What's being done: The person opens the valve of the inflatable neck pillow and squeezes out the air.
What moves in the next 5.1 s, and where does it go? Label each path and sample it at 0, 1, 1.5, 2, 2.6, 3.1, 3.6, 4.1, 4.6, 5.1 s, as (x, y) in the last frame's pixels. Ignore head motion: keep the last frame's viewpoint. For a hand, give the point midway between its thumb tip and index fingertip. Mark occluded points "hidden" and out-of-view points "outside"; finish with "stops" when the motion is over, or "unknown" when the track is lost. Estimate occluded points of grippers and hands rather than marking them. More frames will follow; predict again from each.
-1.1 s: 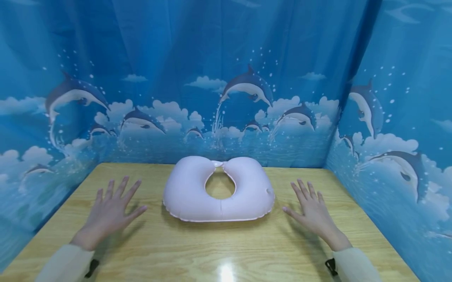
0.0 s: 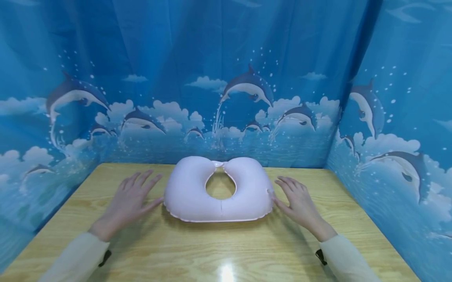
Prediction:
left hand: (161, 188) (186, 190) (190, 191) stops

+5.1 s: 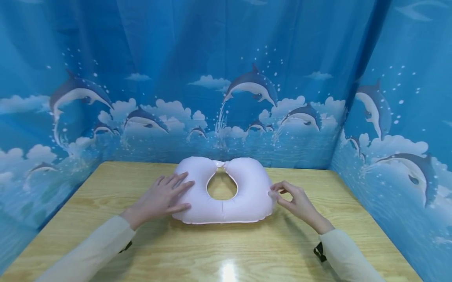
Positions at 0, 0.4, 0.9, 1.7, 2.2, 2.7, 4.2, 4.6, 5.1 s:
pink inflatable neck pillow: (222, 207) (223, 207) (223, 207) (243, 200) stops
left hand: (192, 195) (194, 194) (202, 193) (241, 199) (256, 197) (256, 199) (253, 203) stops
right hand: (273, 194) (269, 195) (267, 195) (265, 197) (264, 198) (264, 199) (263, 202) stops

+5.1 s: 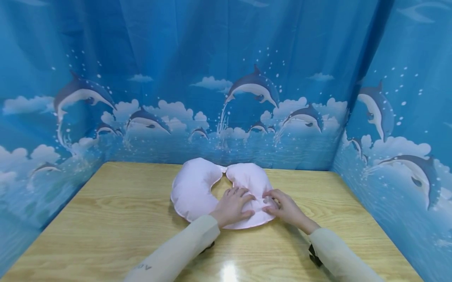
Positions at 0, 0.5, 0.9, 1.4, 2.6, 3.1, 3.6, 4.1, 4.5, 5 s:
pink inflatable neck pillow: (244, 201) (243, 201) (243, 201) (225, 209) stops
left hand: (254, 206) (253, 207) (252, 204) (232, 190) (208, 182) unknown

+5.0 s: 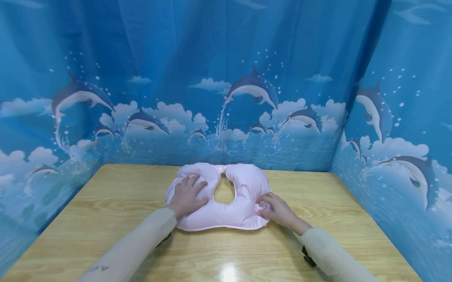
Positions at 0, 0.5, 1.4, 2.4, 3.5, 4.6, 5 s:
left hand: (207, 191) (207, 191) (207, 187) (207, 191) (206, 197) (201, 207) (201, 211)
right hand: (256, 209) (256, 210) (255, 213) (255, 215) (257, 217) stops

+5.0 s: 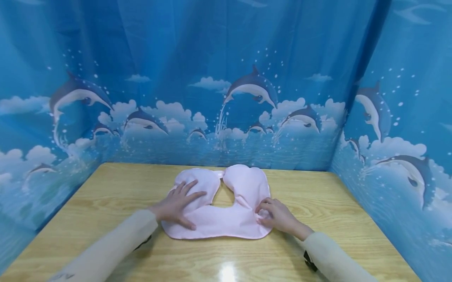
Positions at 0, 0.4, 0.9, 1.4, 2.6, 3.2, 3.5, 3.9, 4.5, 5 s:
left hand: (200, 210) (202, 209) (203, 207) (203, 201) (201, 196) (205, 198) (205, 201) stops

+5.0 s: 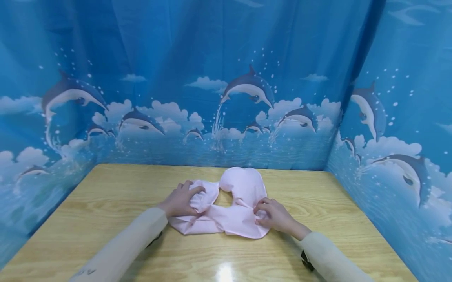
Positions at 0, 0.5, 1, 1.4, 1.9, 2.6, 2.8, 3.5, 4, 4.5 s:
left hand: (203, 203) (202, 206) (193, 213) (191, 217) (195, 212) (197, 207) (198, 210) (204, 210) stops

